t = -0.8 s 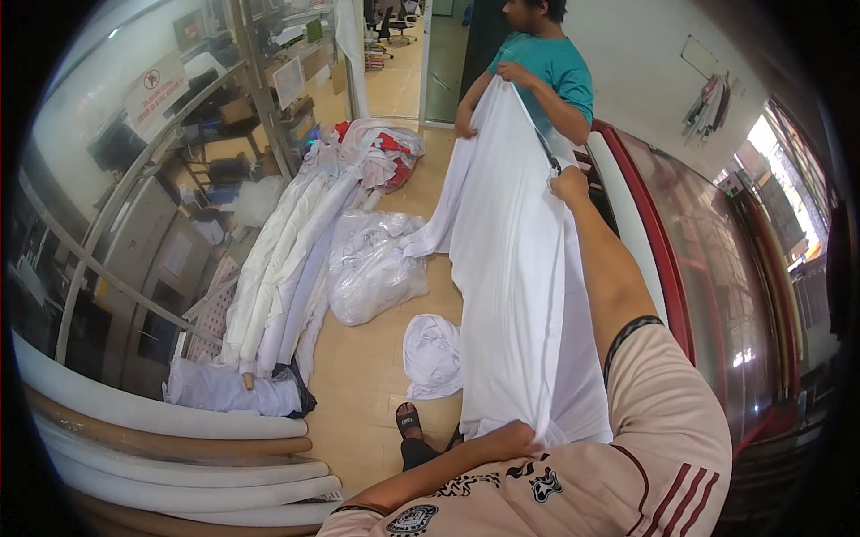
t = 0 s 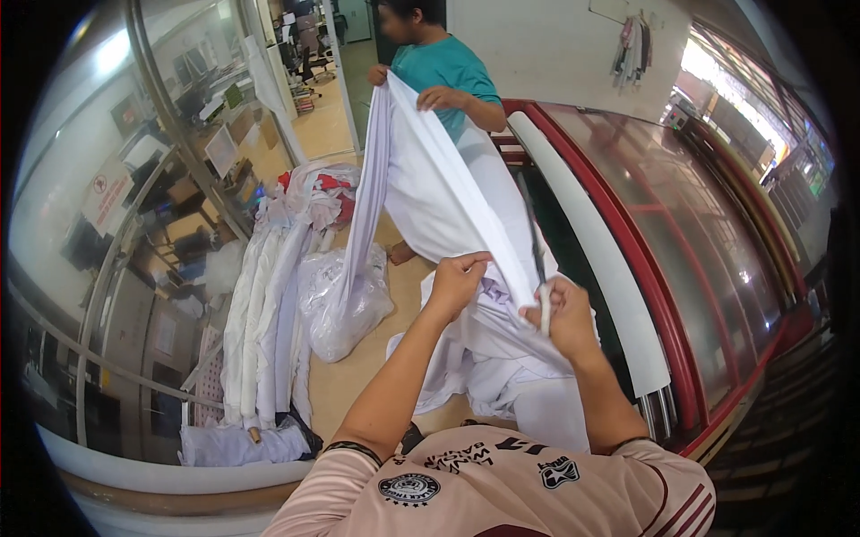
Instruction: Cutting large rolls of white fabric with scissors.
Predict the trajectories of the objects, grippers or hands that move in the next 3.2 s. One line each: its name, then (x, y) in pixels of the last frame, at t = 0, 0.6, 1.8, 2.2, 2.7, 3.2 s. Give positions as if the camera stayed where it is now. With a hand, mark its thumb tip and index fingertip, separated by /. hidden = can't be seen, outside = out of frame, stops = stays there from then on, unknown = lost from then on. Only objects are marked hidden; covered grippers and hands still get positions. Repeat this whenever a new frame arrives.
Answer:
large scissors: (540, 268) (536, 335) (480, 274) (426, 141) (435, 139) (531, 77)
white fabric sheet: (457, 222) (455, 274) (429, 276) (424, 275) (427, 284) (474, 211)
left hand: (485, 266)/(492, 267) (492, 325)/(491, 336) (494, 377)/(486, 386) (510, 436)/(487, 439) (502, 442)/(480, 441) (550, 202)/(544, 220)
right hand: (524, 315)/(540, 302) (524, 371)/(539, 370) (485, 271)/(490, 300) (405, 127)/(423, 147) (442, 158)/(453, 152) (538, 100)/(542, 101)

